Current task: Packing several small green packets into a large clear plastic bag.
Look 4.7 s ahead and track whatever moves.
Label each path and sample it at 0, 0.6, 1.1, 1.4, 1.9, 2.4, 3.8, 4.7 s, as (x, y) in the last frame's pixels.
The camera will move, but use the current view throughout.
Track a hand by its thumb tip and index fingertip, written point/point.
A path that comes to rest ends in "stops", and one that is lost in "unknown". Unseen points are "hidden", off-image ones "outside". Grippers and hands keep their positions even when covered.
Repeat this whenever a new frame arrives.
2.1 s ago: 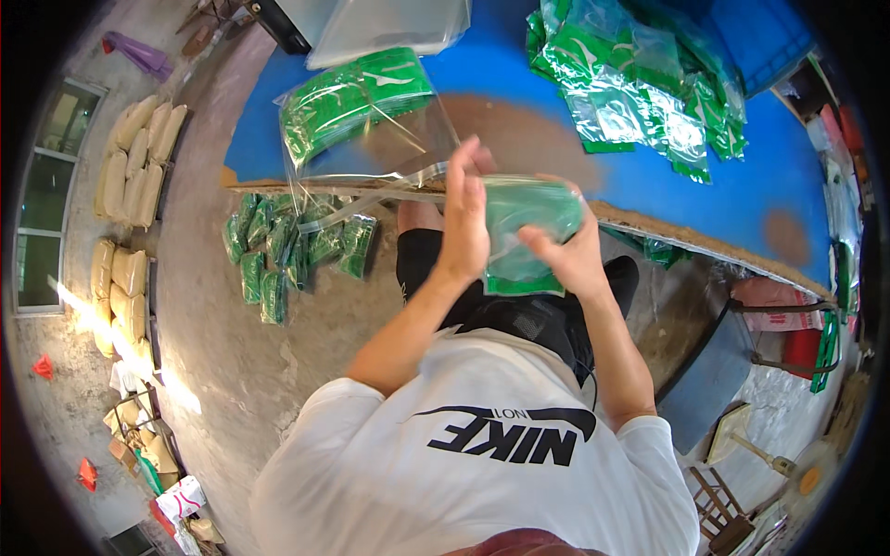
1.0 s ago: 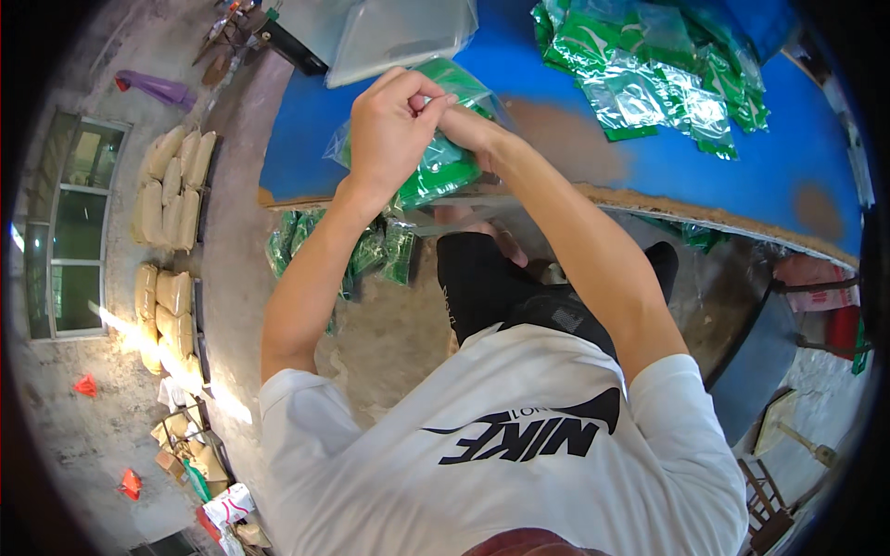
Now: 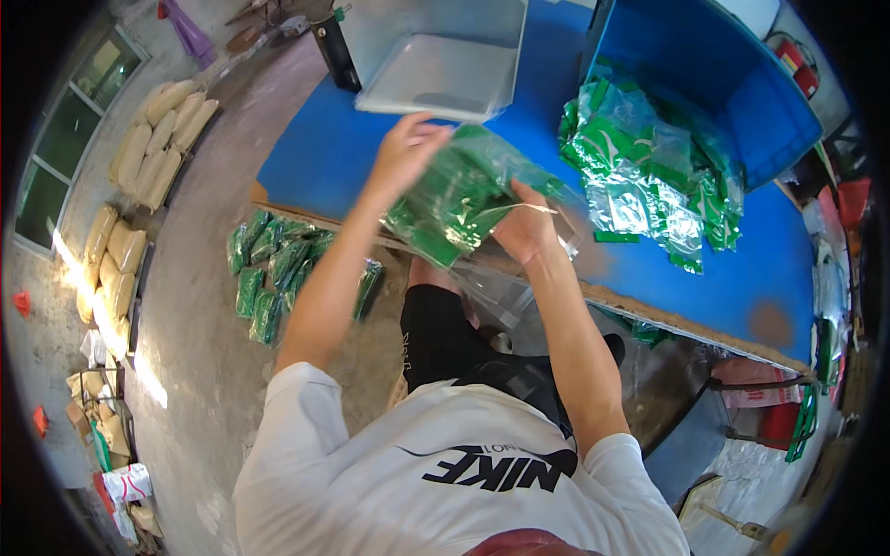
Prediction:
large clear plastic bag: (480, 208) (465, 198) (482, 213) (493, 218) (492, 223) (501, 234) (499, 246) (499, 243)
left hand: (455, 139)/(444, 126) (401, 138)/(436, 151) (446, 192)/(442, 162) (466, 151)/(453, 137) (470, 164)/(480, 154) (434, 203)/(433, 167) (485, 189)/(498, 148) (438, 199)/(433, 152)
right hand: (514, 177)/(484, 169) (504, 148)/(454, 156) (514, 163)/(469, 177) (537, 175)/(536, 190) (522, 159)/(527, 179) (517, 229)/(517, 252) (526, 252)/(552, 226) (478, 273)/(482, 267)

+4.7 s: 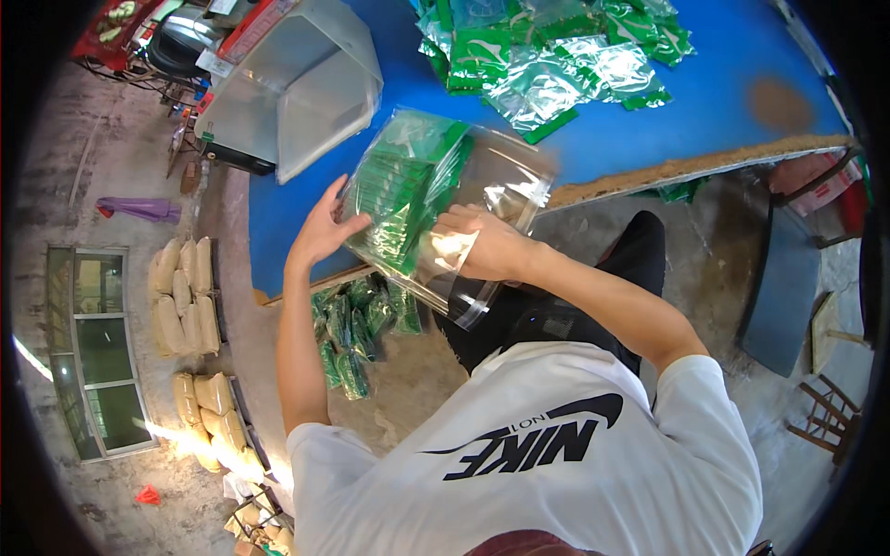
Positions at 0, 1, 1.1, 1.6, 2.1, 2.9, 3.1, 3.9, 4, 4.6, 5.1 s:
large clear plastic bag: (442, 208) (437, 208) (439, 207) (376, 220) (342, 216) stops
stack of green packets: hidden hidden hidden hidden (505, 158) (480, 225) (472, 223) (458, 241) (459, 239) (466, 246) (463, 232)
small green packet: hidden hidden hidden hidden hidden hidden hidden (456, 159) (456, 159) (467, 175) (465, 191)
left hand: (371, 211)/(347, 174) (360, 181)/(330, 139) (404, 181)/(376, 137) (380, 224)/(385, 178) (473, 239)/(496, 241) (486, 252)/(481, 238) (474, 248)/(479, 238) (469, 256)/(476, 241) (468, 253)/(477, 240) (473, 264)/(485, 248) (475, 255)/(484, 239)
right hand: (438, 249)/(439, 241) (489, 229)/(481, 211) (492, 254)/(485, 243) (528, 106)/(547, 64) (511, 212)/(501, 170) (496, 76)/(510, 49) (480, 98)/(485, 78) (474, 184)/(464, 177) (485, 171)/(475, 161) (523, 223)/(504, 183) (516, 216)/(506, 194)

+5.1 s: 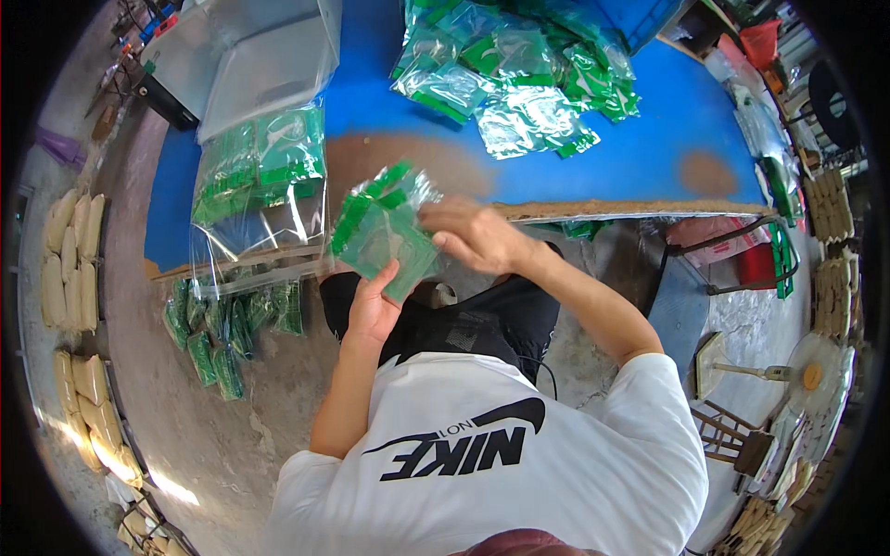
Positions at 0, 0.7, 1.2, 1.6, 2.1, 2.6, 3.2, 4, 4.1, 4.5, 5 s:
stack of green packets: (382, 234) (394, 238) (393, 234) (389, 232) (367, 250) (369, 254) (384, 243) (373, 248) (380, 242) (394, 251) (378, 242)
small green packet: (512, 125) (512, 125) (478, 149) (419, 209) hidden hidden hidden hidden hidden hidden hidden
small green packet: hidden hidden (518, 94) (518, 94) (518, 94) (518, 94) (518, 94) (406, 179) (394, 198) hidden hidden
left hand: (389, 260)/(398, 245) (396, 268)/(396, 244) (394, 274)/(403, 250) (394, 259)/(402, 244) (373, 279)/(386, 255) (370, 286)/(382, 260) (396, 276)/(389, 243) (372, 284)/(378, 254) (379, 282)/(383, 255) (384, 281)/(388, 255) (377, 278)/(380, 251)
right hand: (444, 227)/(436, 204) (508, 173)/(523, 154) (475, 176)/(489, 150) (436, 143)/(429, 135) (414, 186)/(412, 172) (444, 176)/(454, 152) (410, 198)/(409, 170) (446, 216)/(432, 212) (438, 178)/(426, 171) (478, 98)/(484, 82) (455, 104)/(473, 72)

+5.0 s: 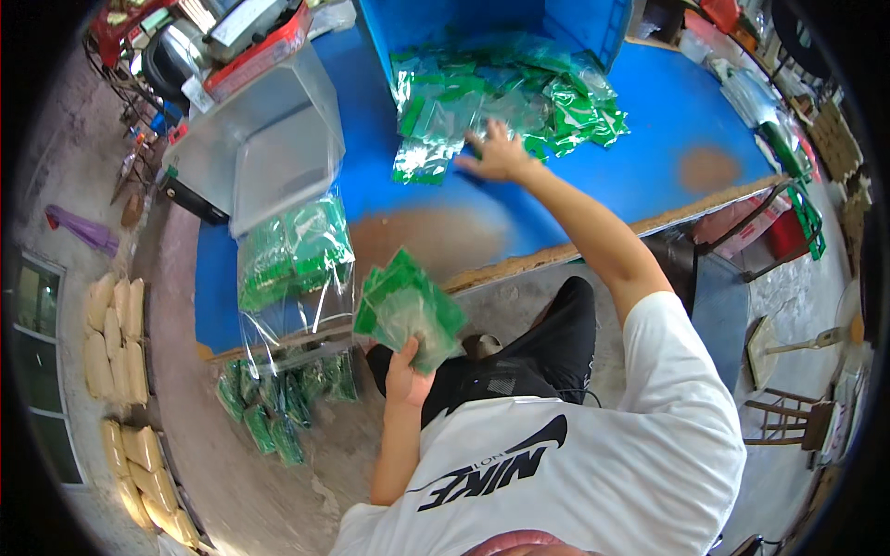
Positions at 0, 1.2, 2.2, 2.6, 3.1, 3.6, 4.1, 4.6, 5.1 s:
stack of green packets: (409, 309) (393, 319) (386, 318) (403, 308) (413, 307) (406, 314) (395, 317) stops
small green packet: hidden (486, 166) (486, 166) (486, 166) (486, 166) (486, 166) (449, 194) (403, 274) hidden
left hand: (413, 341)/(413, 316) (388, 350)/(401, 322) (389, 356)/(401, 323) (394, 344)/(399, 320) (407, 346)/(411, 320) (401, 348)/(407, 321) (381, 361)/(389, 331) (395, 359)/(391, 330) (401, 361)/(399, 331)
right hand: (454, 167)/(464, 132) (437, 264)/(452, 262) (410, 249)/(409, 232) (452, 202)/(469, 176) (478, 255)/(488, 222) (468, 310)/(437, 311) (448, 229)/(445, 212) (431, 237)/(426, 227) (406, 263)/(396, 270)

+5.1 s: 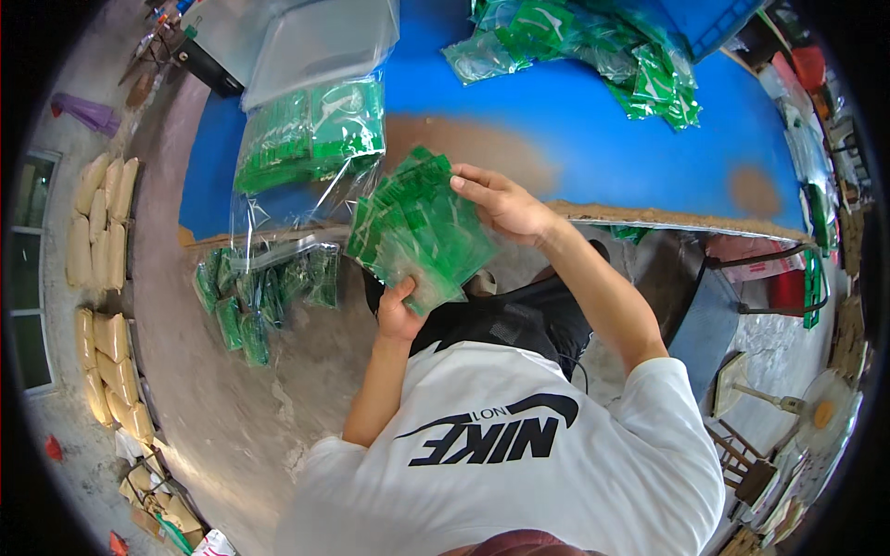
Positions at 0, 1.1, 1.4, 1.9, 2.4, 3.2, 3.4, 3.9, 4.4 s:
stack of green packets: (420, 232) (400, 230) (419, 242) (422, 247) (417, 233) (428, 224) (425, 230) (460, 135) (460, 132)
small green packet: (480, 58) (419, 155) (466, 179) hidden hidden hidden hidden hidden hidden
left hand: (409, 282)/(411, 248) (385, 285)/(391, 251) (410, 287)/(411, 251) (408, 301)/(412, 265) (403, 285)/(411, 253) (409, 267)/(431, 228) (422, 265)/(433, 233) (468, 181)/(435, 118) (469, 161)/(419, 86)
right hand: (450, 174)/(432, 179) (451, 198)/(455, 191) (541, 25)/(552, 9) (537, 12)/(534, 4) (486, 42)/(496, 23) (484, 189)/(476, 174) (460, 213)/(465, 173) (478, 186)/(504, 112) (470, 181)/(493, 104)

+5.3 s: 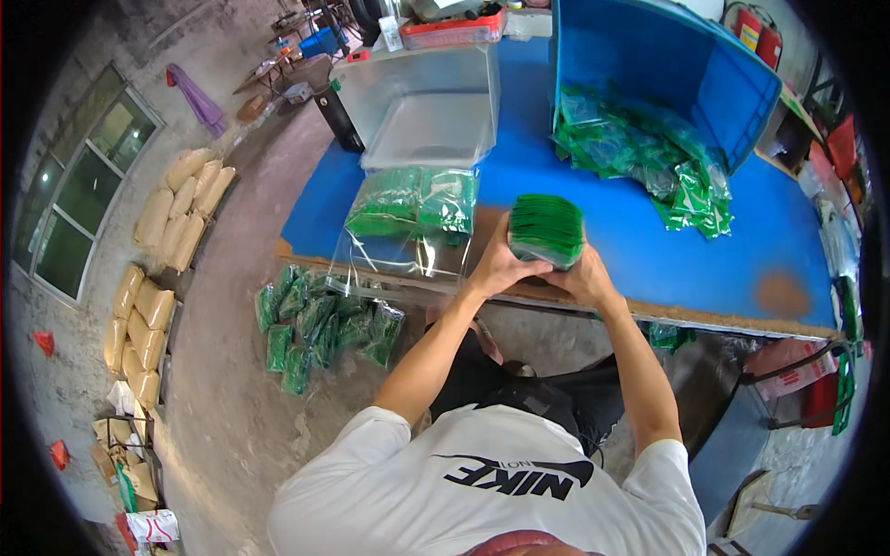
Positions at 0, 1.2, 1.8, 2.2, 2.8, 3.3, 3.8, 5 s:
large clear plastic bag: (407, 227) (407, 227) (411, 223) (428, 230) (467, 231) (462, 242) (480, 240) (516, 261)
stack of green packets: (545, 231) (531, 337) (568, 242) (581, 240) (483, 233) (459, 212) (471, 226) (502, 244)
left hand: (548, 267)/(530, 210) (496, 336)/(506, 296) (380, 262)/(385, 233) (402, 237)/(402, 226) (456, 208)/(457, 202) (392, 182)/(389, 171) (414, 183)/(440, 186) (491, 243)/(483, 194)
right hand: (542, 276)/(559, 220) (533, 357)/(559, 296) (570, 264)/(613, 224) (578, 253)/(621, 217) (495, 218)/(498, 212) (470, 205)/(472, 201) (491, 213)/(523, 214) (559, 211)/(555, 213)

